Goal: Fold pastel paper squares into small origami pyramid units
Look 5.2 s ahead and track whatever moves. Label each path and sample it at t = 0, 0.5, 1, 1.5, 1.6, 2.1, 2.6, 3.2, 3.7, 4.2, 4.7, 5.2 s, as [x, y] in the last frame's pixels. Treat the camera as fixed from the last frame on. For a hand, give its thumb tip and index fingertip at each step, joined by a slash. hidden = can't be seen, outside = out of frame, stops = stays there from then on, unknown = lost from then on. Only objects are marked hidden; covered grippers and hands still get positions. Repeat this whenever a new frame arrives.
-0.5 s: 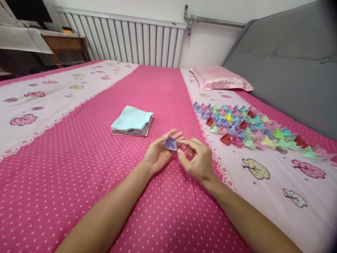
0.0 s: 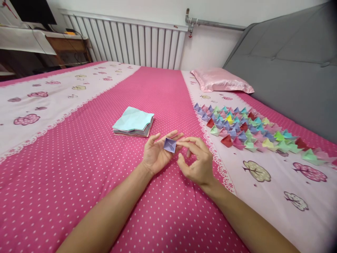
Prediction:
purple origami pyramid unit: [170, 145] [171, 145] [175, 145] [176, 146] [176, 145] [180, 148] [182, 148] [183, 148] [180, 146] [180, 147] stops
left hand: [162, 133]/[176, 132] [168, 136]/[177, 134] [177, 142]/[177, 138] [178, 143]/[177, 140] [179, 144]/[178, 141] [185, 149]/[185, 142] [186, 151]/[186, 143] [185, 149]/[185, 145] [184, 148]/[183, 143] [184, 149]/[182, 143] [185, 150]/[184, 144] [180, 155]/[184, 148]
right hand: [182, 155]/[177, 143] [177, 152]/[174, 150] [178, 153]/[174, 153] [177, 152]/[177, 149] [179, 152]/[178, 148] [182, 148]/[180, 146] [184, 149]/[180, 145] [184, 148]/[180, 143] [183, 147]/[181, 147] [182, 149]/[179, 149] stops

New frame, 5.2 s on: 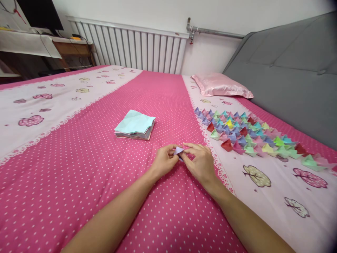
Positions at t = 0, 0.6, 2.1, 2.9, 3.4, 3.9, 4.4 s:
purple origami pyramid unit: [180, 152] [178, 152] [175, 149] [202, 142] [321, 158] [302, 153] [301, 160]
left hand: [181, 158]/[185, 151] [182, 151]/[179, 151] [177, 151]/[176, 151] [174, 148]/[170, 142] [177, 155]/[170, 153] stops
right hand: [182, 152]/[181, 153] [184, 150]/[182, 150] [181, 155]/[177, 149] [207, 148]/[205, 147] [333, 164]/[326, 161] [311, 158]/[305, 156] outside

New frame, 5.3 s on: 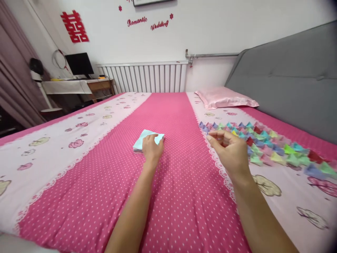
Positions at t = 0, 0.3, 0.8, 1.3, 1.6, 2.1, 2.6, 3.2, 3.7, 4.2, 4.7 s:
light blue paper square: [148, 139] [150, 139] [149, 140] [150, 140] [150, 139] [155, 132] [185, 156] [191, 157] [187, 156] [187, 159] [187, 159]
left hand: [161, 140]/[158, 137] [157, 147]/[152, 145] [153, 148]/[154, 153] [151, 148]/[152, 150] [152, 148]/[152, 150] [157, 140]/[155, 145] [208, 172]/[202, 171] [187, 151]/[188, 143] [190, 164]/[190, 152] [184, 157]/[181, 149] [171, 154]/[170, 149]
right hand: [209, 138]/[209, 135] [205, 145]/[205, 144] [207, 146]/[207, 144] [206, 146]/[207, 145] [205, 146]/[206, 145] [202, 147]/[202, 148] [196, 157]/[196, 150] [197, 146]/[200, 135] [181, 153]/[183, 147] [185, 155]/[188, 148] [200, 151]/[209, 146]

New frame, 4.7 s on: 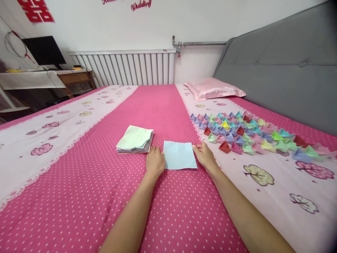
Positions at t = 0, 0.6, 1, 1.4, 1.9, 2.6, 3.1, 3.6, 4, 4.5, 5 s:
light blue paper square: [180, 155] [190, 134] [178, 159] [178, 159] [178, 159] [178, 159] [180, 162] [185, 182] [182, 161] [184, 164] [180, 163]
left hand: [161, 152]/[159, 147] [156, 144]/[159, 142] unknown
right hand: [192, 147]/[200, 141] [201, 139]/[202, 134] [183, 172]/[179, 166] [174, 156]/[173, 144] [174, 158]/[176, 149] [195, 151]/[196, 143] [188, 151]/[188, 148] [197, 156]/[184, 150] [188, 158]/[188, 153] [191, 159]/[193, 148] [171, 163]/[172, 152]

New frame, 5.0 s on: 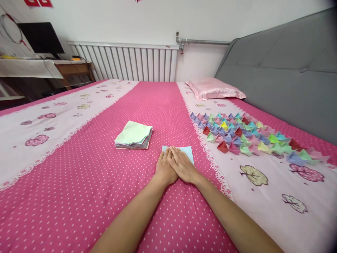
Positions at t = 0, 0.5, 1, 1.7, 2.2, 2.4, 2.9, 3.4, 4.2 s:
light blue paper square: [179, 157] [179, 157] [179, 157] [179, 151] [179, 150] [177, 149] [178, 152] [179, 141] [177, 137]
left hand: [180, 166]/[178, 151] [179, 167]/[170, 150] [159, 150]/[160, 144] [169, 149]/[168, 144] [169, 145]/[173, 143] [167, 144]/[171, 142] [169, 147]/[174, 144] [168, 145]/[174, 141] [172, 146]/[173, 145]
right hand: [169, 160]/[170, 149] [173, 158]/[179, 148] [198, 152]/[198, 139] [192, 155]/[186, 141] [188, 154]/[185, 148] [187, 155]/[184, 148] [187, 154]/[184, 150] [184, 146]/[186, 150] [193, 139]/[198, 134]

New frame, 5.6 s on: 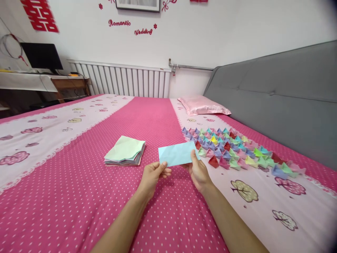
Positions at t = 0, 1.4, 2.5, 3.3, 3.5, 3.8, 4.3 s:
light blue paper square: [178, 154] [171, 154] [173, 162] [177, 168] [175, 167] [172, 160] [174, 156]
left hand: [168, 162]/[168, 169] [135, 148]/[146, 145] [170, 167]/[173, 164] [170, 168]/[173, 162] [172, 170]/[173, 161] [171, 167]/[170, 159] [168, 163]/[169, 157]
right hand: [192, 150]/[182, 147] [174, 165]/[175, 165] [187, 151]/[178, 150] [182, 167]/[175, 153] [183, 169]/[173, 153] [174, 168]/[172, 159] [176, 162]/[173, 164]

